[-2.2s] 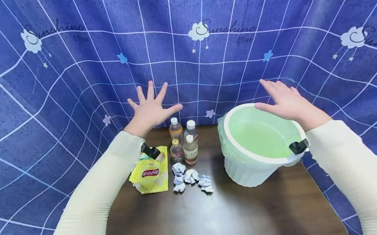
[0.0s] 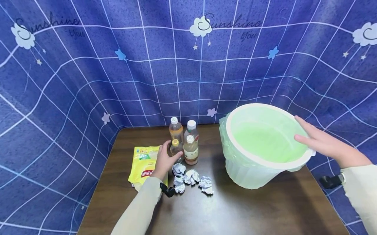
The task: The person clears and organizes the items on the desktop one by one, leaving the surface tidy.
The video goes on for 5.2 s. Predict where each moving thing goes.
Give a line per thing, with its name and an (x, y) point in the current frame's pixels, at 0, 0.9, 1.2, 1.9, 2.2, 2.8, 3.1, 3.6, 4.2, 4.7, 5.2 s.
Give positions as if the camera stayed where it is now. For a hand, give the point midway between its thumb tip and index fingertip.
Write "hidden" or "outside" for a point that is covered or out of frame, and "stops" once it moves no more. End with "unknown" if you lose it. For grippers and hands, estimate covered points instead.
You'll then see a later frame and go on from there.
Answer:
small clear bottle with yellow cap and red label: (177, 151) (177, 149) (175, 147) (173, 132) (173, 125) (175, 109) (183, 100) (202, 89) (236, 90) (249, 104) (251, 111)
left hand: (172, 146) (173, 146) (171, 143) (170, 131) (168, 124) (171, 106) (178, 96) (198, 85) (231, 86) (246, 100) (248, 107)

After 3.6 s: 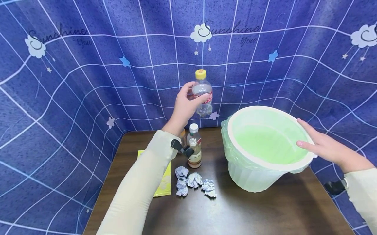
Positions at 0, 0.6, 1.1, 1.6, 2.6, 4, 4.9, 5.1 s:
small clear bottle with yellow cap and red label: (202, 92) (235, 92) (249, 106) (251, 113) hidden hidden hidden hidden
left hand: (199, 89) (231, 88) (246, 102) (248, 109) (211, 103) (186, 141) (190, 150) (190, 150)

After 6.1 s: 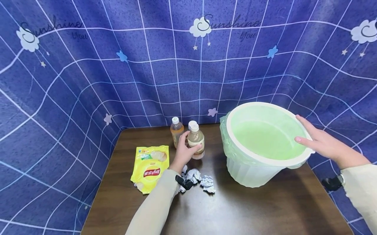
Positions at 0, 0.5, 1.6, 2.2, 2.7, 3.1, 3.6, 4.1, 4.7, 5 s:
beige tea bottle with white cap and cream label: (196, 142) (197, 134) (207, 109) (217, 93) (227, 91) (240, 95) (253, 102) (251, 147) (251, 147) hidden
left hand: (191, 138) (192, 131) (204, 105) (214, 89) (225, 87) (238, 91) (251, 98) (239, 94) (202, 93) (184, 96)

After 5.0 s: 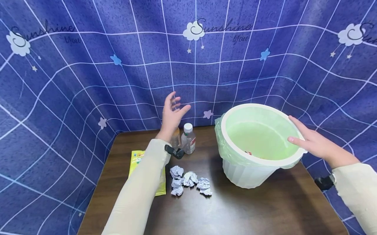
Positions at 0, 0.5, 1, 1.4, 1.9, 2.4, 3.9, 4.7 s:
tall bottle with orange label and white cap: (176, 139) (176, 139) (176, 139) (176, 139) (173, 137) (173, 136) (168, 124) (173, 110)
left hand: (178, 99) (162, 109) (163, 121) (165, 128) (167, 132) (168, 133) (164, 119) (167, 103)

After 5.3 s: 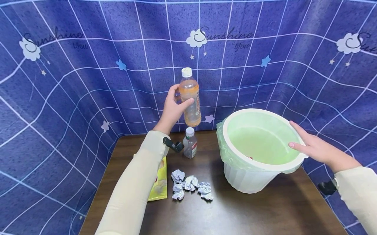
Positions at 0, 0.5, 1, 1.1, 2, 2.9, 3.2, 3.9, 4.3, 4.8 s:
tall bottle with orange label and white cap: (190, 99) (206, 92) (223, 86) (227, 87) (246, 148) stops
left hand: (183, 92) (199, 85) (215, 80) (221, 79) (226, 90) (187, 112) (184, 120) (186, 131) (187, 135) (187, 128)

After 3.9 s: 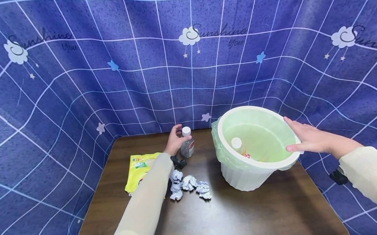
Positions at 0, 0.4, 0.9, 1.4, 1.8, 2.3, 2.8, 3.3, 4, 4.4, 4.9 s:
clear bottle with white cap and red-white label: (187, 144) (187, 143) (188, 139) (189, 126) (195, 115) (214, 108) (231, 117) (245, 121) (266, 126) (260, 118) (244, 148)
left hand: (182, 131) (183, 135) (183, 128) (184, 110) (191, 96) (211, 87) (230, 94) (242, 98) (261, 106) (257, 101) (246, 96)

